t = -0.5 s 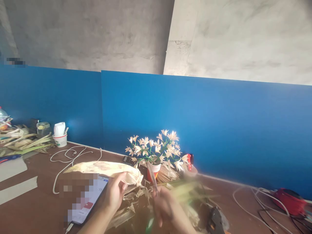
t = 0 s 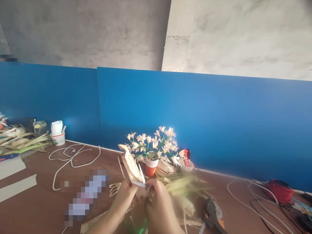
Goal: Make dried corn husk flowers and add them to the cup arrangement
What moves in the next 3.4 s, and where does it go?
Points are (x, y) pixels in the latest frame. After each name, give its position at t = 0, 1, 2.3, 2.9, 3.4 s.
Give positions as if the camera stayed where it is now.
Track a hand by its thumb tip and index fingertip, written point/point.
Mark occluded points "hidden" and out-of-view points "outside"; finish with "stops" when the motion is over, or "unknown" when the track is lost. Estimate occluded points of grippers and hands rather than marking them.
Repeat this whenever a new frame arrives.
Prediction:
dried corn husk bundle: (132, 166) hidden (121, 159) stops
dark-handled scissors: (148, 187) (240, 189) (192, 171) (167, 176) (170, 176)
single dried corn husk leaf: hidden (220, 163) (170, 161) (149, 166) (147, 168)
right hand: (149, 205)/(145, 187) (220, 175)/(234, 177) (179, 175)/(182, 172) (159, 179)/(161, 175) (161, 179)/(163, 176)

